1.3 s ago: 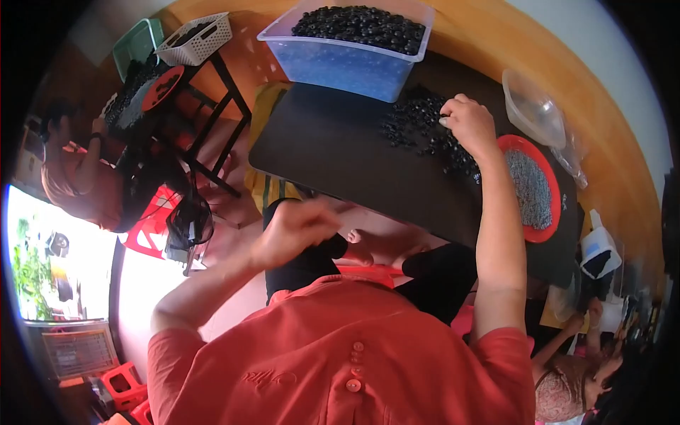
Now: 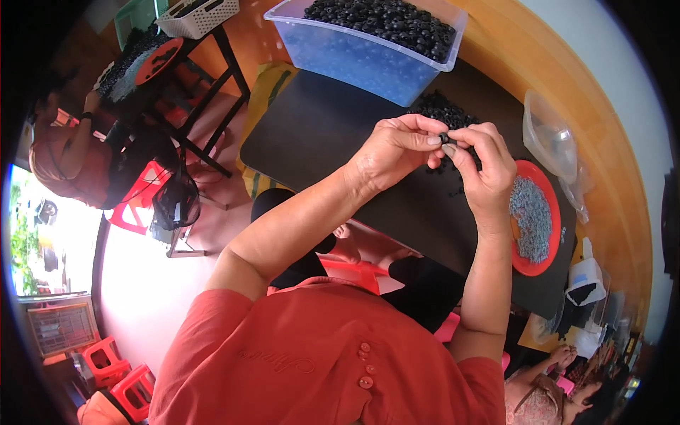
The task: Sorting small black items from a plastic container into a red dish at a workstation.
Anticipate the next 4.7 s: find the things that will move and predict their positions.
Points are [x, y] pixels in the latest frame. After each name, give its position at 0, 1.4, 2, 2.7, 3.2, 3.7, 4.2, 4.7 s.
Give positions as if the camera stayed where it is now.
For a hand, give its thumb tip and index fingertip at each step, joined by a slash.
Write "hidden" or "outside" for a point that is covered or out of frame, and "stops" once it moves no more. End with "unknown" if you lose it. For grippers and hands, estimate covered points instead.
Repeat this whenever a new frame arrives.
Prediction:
small black plastic cap: [445, 138] [434, 135] [439, 141] [444, 148] [451, 156] [435, 152] [416, 148] [407, 155]
right hand: [455, 145]/[458, 136] [516, 235]/[517, 231] [517, 240]/[514, 232] [512, 239]/[514, 236] [490, 180]/[490, 171] [455, 143]/[455, 139] [463, 167]/[462, 159] [442, 165]/[442, 158]

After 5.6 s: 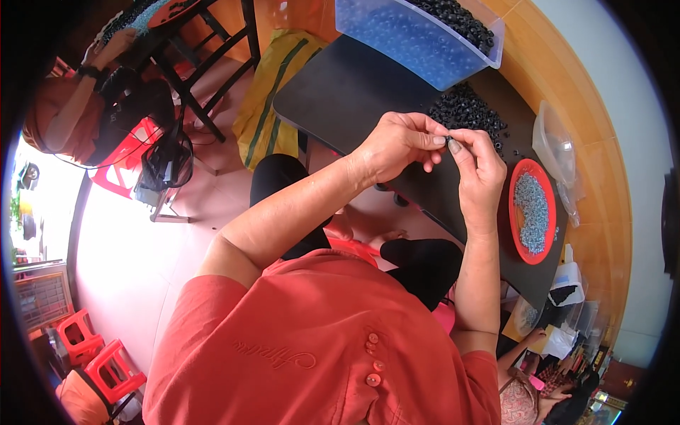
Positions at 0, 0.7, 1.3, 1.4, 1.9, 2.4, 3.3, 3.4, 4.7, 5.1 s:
small black plastic cap: [447, 139] [448, 141] [450, 138] [449, 138] [448, 137] [446, 137] [450, 150] [451, 152] stops
left hand: [442, 137]/[444, 137] [441, 137]/[443, 137] [442, 135]/[443, 136] [442, 137]/[441, 137] [442, 137]/[442, 136] [438, 130]/[439, 130] [444, 139]/[445, 147] [444, 140]/[445, 148] [440, 142]/[445, 151] [443, 151]/[446, 154]
right hand: [455, 142]/[455, 136] [455, 143]/[456, 136] [457, 140]/[455, 131] [457, 139]/[454, 131] [454, 142]/[453, 136] [444, 144]/[449, 130] [447, 151]/[457, 142] stops

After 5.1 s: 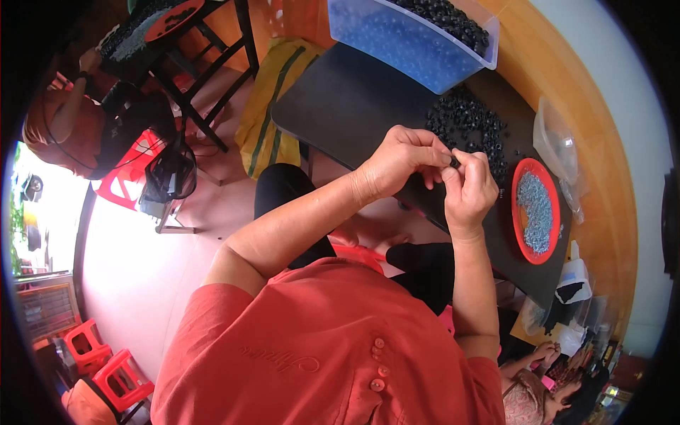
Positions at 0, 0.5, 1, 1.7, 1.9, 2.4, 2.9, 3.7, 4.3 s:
left hand: [445, 156]/[449, 159] [445, 153]/[451, 152] [444, 161]/[451, 160] [489, 185]/[493, 188] [475, 189]/[479, 190] [462, 182]/[467, 182] [465, 179]/[469, 179] [462, 167]/[471, 168] [469, 180]/[472, 176]
right hand: [447, 159]/[456, 153] [518, 77]/[517, 68] [481, 130]/[480, 124] [490, 198]/[498, 188] [501, 211]/[507, 204] [532, 227]/[535, 220] [528, 225]/[530, 219] [520, 235]/[520, 226] [506, 202]/[507, 195]

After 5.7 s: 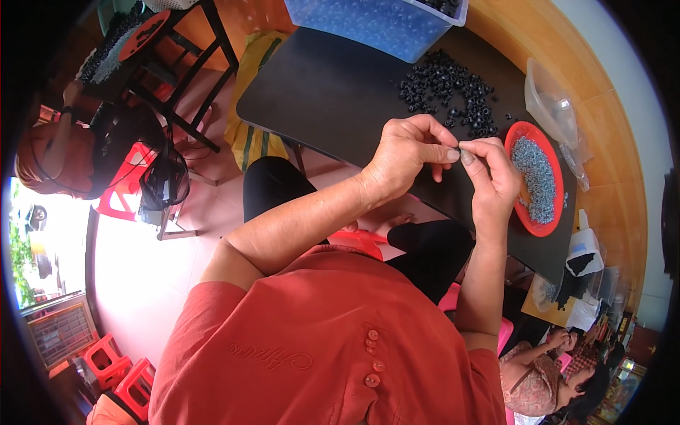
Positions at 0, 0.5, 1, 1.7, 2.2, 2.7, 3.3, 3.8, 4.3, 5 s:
small black plastic cap: [458, 152] [461, 151] [436, 129] [411, 106] [417, 109] [416, 112] [418, 115] [448, 124] stops
left hand: [455, 151]/[452, 144] [455, 143]/[453, 140] [428, 123]/[432, 125] [404, 102]/[406, 107] [405, 104]/[408, 108] [411, 109]/[411, 112] [413, 113]/[412, 115] [444, 119]/[443, 122] stops
right hand: [466, 154]/[468, 147] [459, 156]/[465, 145] [471, 141]/[475, 133] [444, 110]/[445, 105] [427, 113]/[427, 108] [425, 111]/[421, 105] [424, 115]/[421, 109] [456, 125]/[458, 122] stops

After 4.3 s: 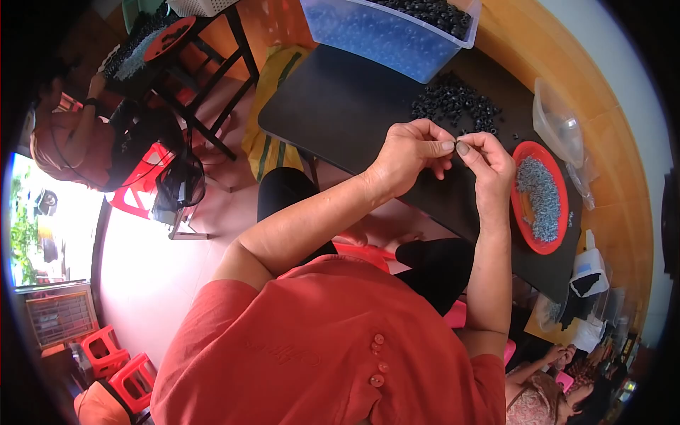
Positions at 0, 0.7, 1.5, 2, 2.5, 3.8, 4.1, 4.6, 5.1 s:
small black plastic cap: [456, 143] [456, 145] [454, 141] [455, 146] [455, 144] [487, 21] hidden hidden hidden
left hand: [449, 140]/[449, 143] [449, 141]/[450, 143] [441, 134]/[447, 138] [445, 141]/[448, 143] [444, 137]/[447, 140] [435, 123]/[440, 136] [439, 126]/[445, 137] stops
right hand: [462, 145]/[461, 143] [463, 148]/[463, 144] [461, 147]/[459, 135] [463, 146]/[462, 141] [454, 151]/[459, 139] [494, 38]/[494, 27] [486, 104]/[487, 93] [475, 138]/[473, 130] [466, 136]/[459, 121]

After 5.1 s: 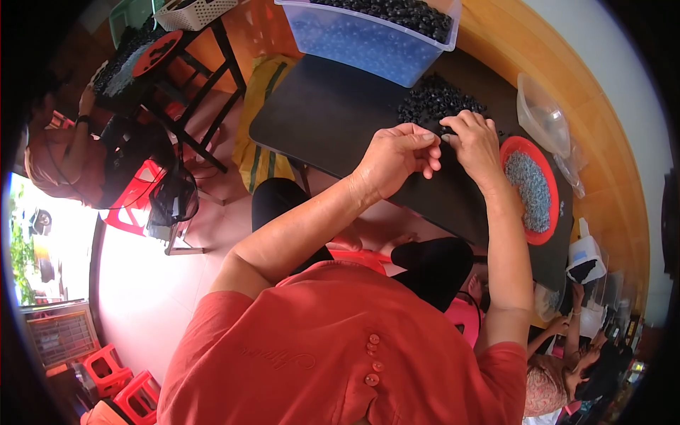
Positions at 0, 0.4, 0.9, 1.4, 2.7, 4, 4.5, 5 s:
small black plastic cap: hidden hidden [456, 122] [484, 121] [469, 123] [473, 123] [469, 128] [468, 126]
left hand: [428, 133]/[432, 142] [430, 138]/[433, 147] [428, 140]/[431, 142] [482, 128]/[478, 117] [465, 116]/[474, 122] [469, 115]/[471, 117] [465, 119]/[463, 118] [463, 119]/[463, 117]
right hand: [453, 137]/[446, 123] [452, 139]/[453, 132] [464, 127]/[462, 120] [494, 123]/[485, 119] [495, 119]/[494, 115] [470, 129]/[472, 126] [469, 133]/[470, 126] [467, 132]/[466, 128]

